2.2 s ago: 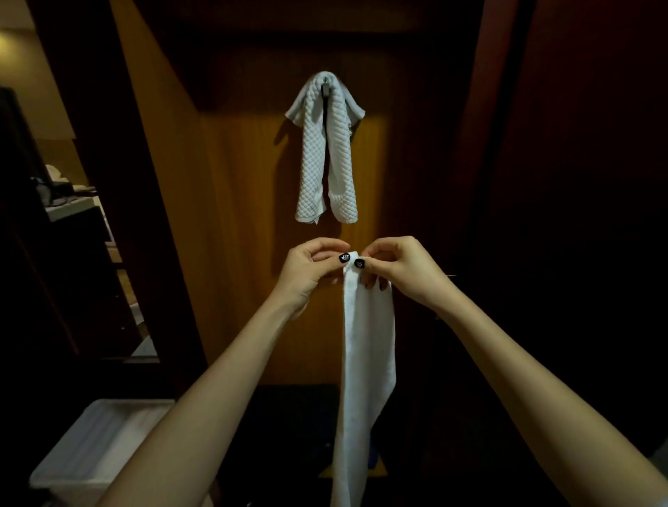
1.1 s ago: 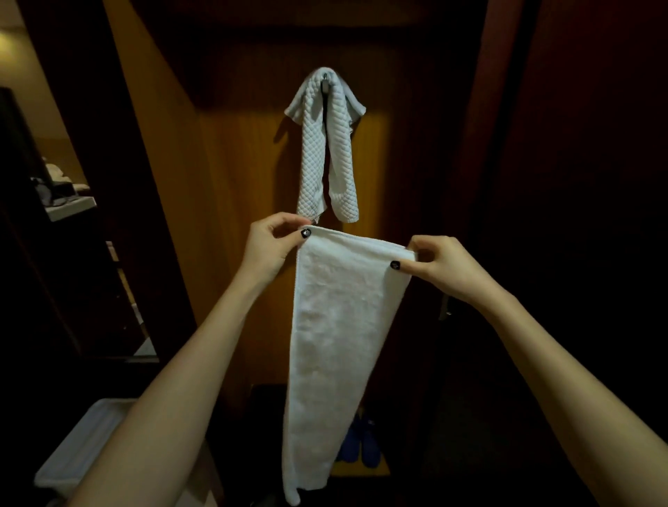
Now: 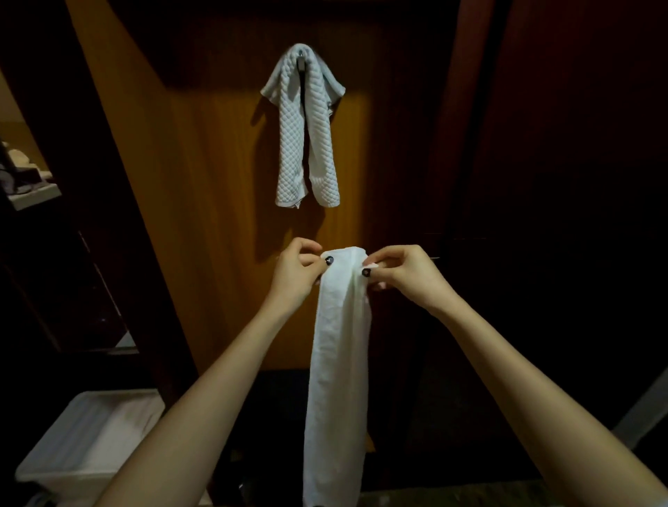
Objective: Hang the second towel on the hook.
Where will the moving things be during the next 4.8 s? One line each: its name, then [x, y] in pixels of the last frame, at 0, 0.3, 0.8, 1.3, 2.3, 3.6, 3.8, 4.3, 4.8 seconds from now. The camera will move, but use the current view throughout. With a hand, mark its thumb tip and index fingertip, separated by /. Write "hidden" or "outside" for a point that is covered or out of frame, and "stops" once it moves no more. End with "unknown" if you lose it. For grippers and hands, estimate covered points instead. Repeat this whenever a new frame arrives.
smooth white towel: [339, 376] [349, 366] [354, 366] [359, 354] [371, 330] [365, 321] [365, 315] [380, 288] [408, 283]
left hand: [325, 261]/[322, 252] [335, 246]/[331, 249] [344, 236]/[344, 242] [350, 232]/[339, 221] [367, 224]/[367, 186] [340, 245]/[337, 236] [351, 282]/[347, 271] [372, 259]/[363, 248] [396, 281]/[390, 247]
right hand: [369, 274]/[364, 269] [360, 249]/[360, 250] [350, 235]/[358, 235] [373, 222]/[384, 228] [387, 173]/[387, 163] [382, 218]/[375, 199] [386, 219]/[376, 198] [404, 189]/[395, 162] [430, 175]/[427, 152]

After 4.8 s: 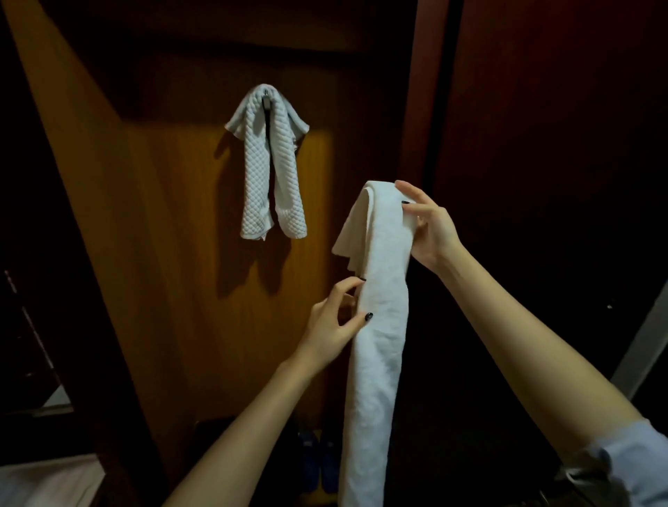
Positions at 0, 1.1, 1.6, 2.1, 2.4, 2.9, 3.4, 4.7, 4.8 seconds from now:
smooth white towel: [382, 314] [362, 304] [385, 288] [376, 319] [373, 336] [360, 345] [355, 325] [353, 310] [356, 310]
left hand: [369, 312]/[362, 278] [335, 353]/[347, 339] [344, 345]/[336, 345] [323, 349]/[328, 346] [319, 349]/[327, 346] [339, 328]/[343, 327] [337, 337]/[329, 337] [316, 321]/[316, 323] [317, 328]/[321, 329]
right hand: [396, 207]/[392, 186] [410, 234]/[406, 196] [441, 224]/[441, 186] [451, 262]/[452, 228] [428, 271]/[423, 250] [357, 323]/[344, 311] [360, 321]/[358, 313] [374, 301]/[375, 297] [374, 300]/[375, 296]

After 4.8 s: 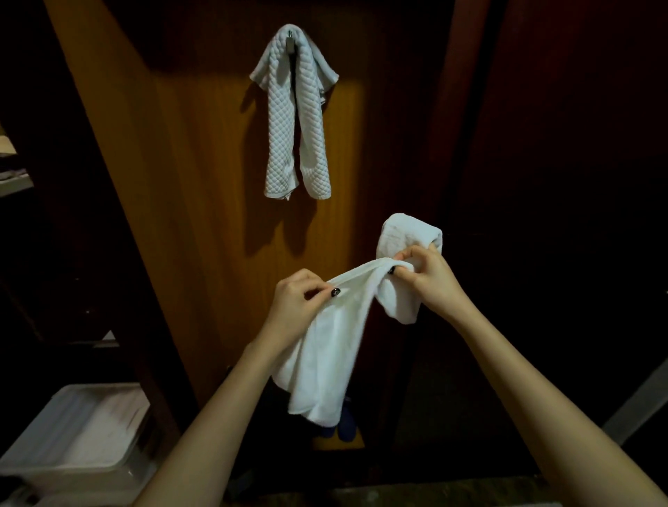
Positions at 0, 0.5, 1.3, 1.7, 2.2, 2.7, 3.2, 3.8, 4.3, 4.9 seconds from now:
smooth white towel: [371, 274] [377, 280] [377, 262] [376, 283] [373, 225] [335, 158] [282, 31] [278, 19] [291, 26] [290, 24]
left hand: [329, 289]/[333, 290] [339, 324]/[349, 313] [331, 306]/[334, 301] [284, 271]/[300, 270] [242, 238]/[266, 241] [238, 207]/[235, 206] [164, 35]/[167, 29] [184, 14]/[187, 11] [232, 99]/[236, 100] [266, 135]/[259, 108]
right hand: [391, 264]/[392, 261] [388, 265]/[392, 262] [397, 250]/[401, 251] [427, 238]/[433, 224] [478, 204]/[503, 177] [415, 120]/[451, 76] [367, 26]/outside [356, 19]/[374, 7] [344, 91]/[347, 88] [332, 147]/[324, 129]

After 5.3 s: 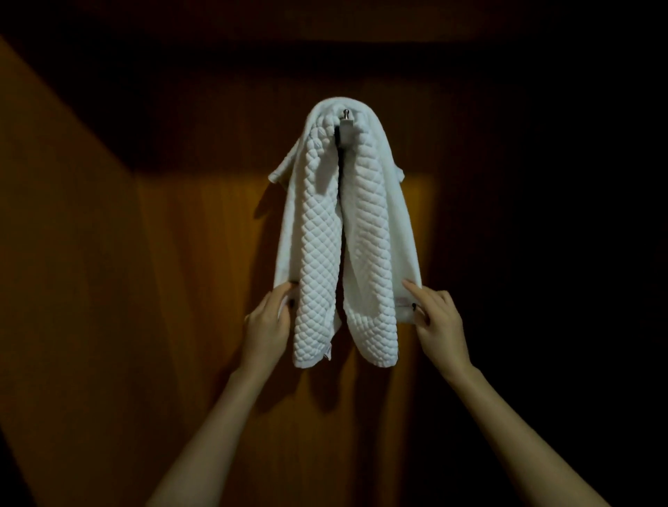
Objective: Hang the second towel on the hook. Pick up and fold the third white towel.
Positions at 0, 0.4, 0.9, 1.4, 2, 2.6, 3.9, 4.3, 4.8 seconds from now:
smooth white towel: [342, 103] [343, 107] [427, 199] stops
left hand: [287, 302]/[294, 284] [285, 316]/[288, 286] [321, 441]/[320, 393] outside unknown
right hand: [419, 313]/[407, 281] [396, 324]/[387, 297] [414, 435]/[422, 390] outside unknown

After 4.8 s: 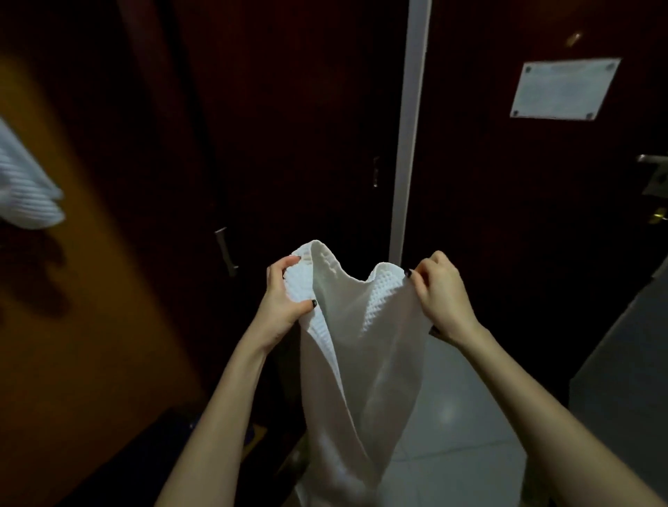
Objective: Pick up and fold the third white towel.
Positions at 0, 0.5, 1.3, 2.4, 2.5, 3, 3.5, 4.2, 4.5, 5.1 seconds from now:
textured white towel with embossed logo: [360, 392] [315, 368] [249, 350] [208, 354] [203, 351] [177, 357] [211, 355] [228, 353] [224, 354] [219, 356]
left hand: [314, 302]/[299, 259] [253, 270]/[252, 263] [171, 266]/[178, 248] [118, 239]/[113, 246] [105, 231]/[100, 237] [25, 259]/[17, 259] [50, 276]/[35, 269] [164, 244]/[159, 238] [152, 236]/[148, 228] [147, 243]/[142, 227]
right hand: [413, 269]/[417, 279] [320, 255]/[321, 255] [224, 227]/[235, 235] [197, 247]/[209, 248] [204, 267]/[203, 264] [188, 236]/[206, 236] [196, 204]/[198, 202] [184, 242]/[175, 234] [177, 233]/[176, 234] [163, 240]/[169, 236]

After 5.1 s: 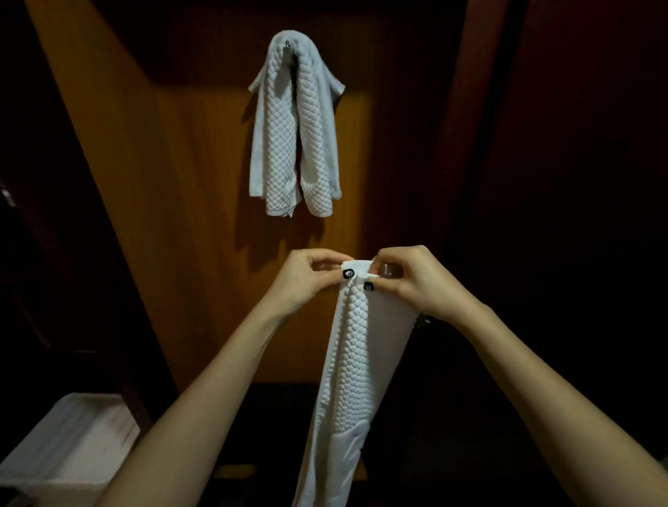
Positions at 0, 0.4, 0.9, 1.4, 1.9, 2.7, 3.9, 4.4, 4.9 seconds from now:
textured white towel with embossed logo: [357, 397] [355, 394] [355, 385] [352, 354] [374, 317] [426, 250] [505, 279] [517, 301] [495, 296]
left hand: [352, 274]/[357, 260] [351, 262]/[352, 246] [363, 269]/[355, 230] [330, 219]/[309, 212] [359, 277]/[338, 250] [405, 273]/[387, 258] [469, 263]/[469, 246] [474, 284]/[463, 266] [447, 298]/[457, 294]
right hand: [365, 280]/[372, 278] [364, 268]/[370, 265] [361, 249]/[368, 243] [375, 273]/[368, 233] [399, 210]/[390, 178] [478, 115]/[481, 85] [548, 124]/[555, 93] [588, 145]/[604, 114] [547, 132]/[555, 108]

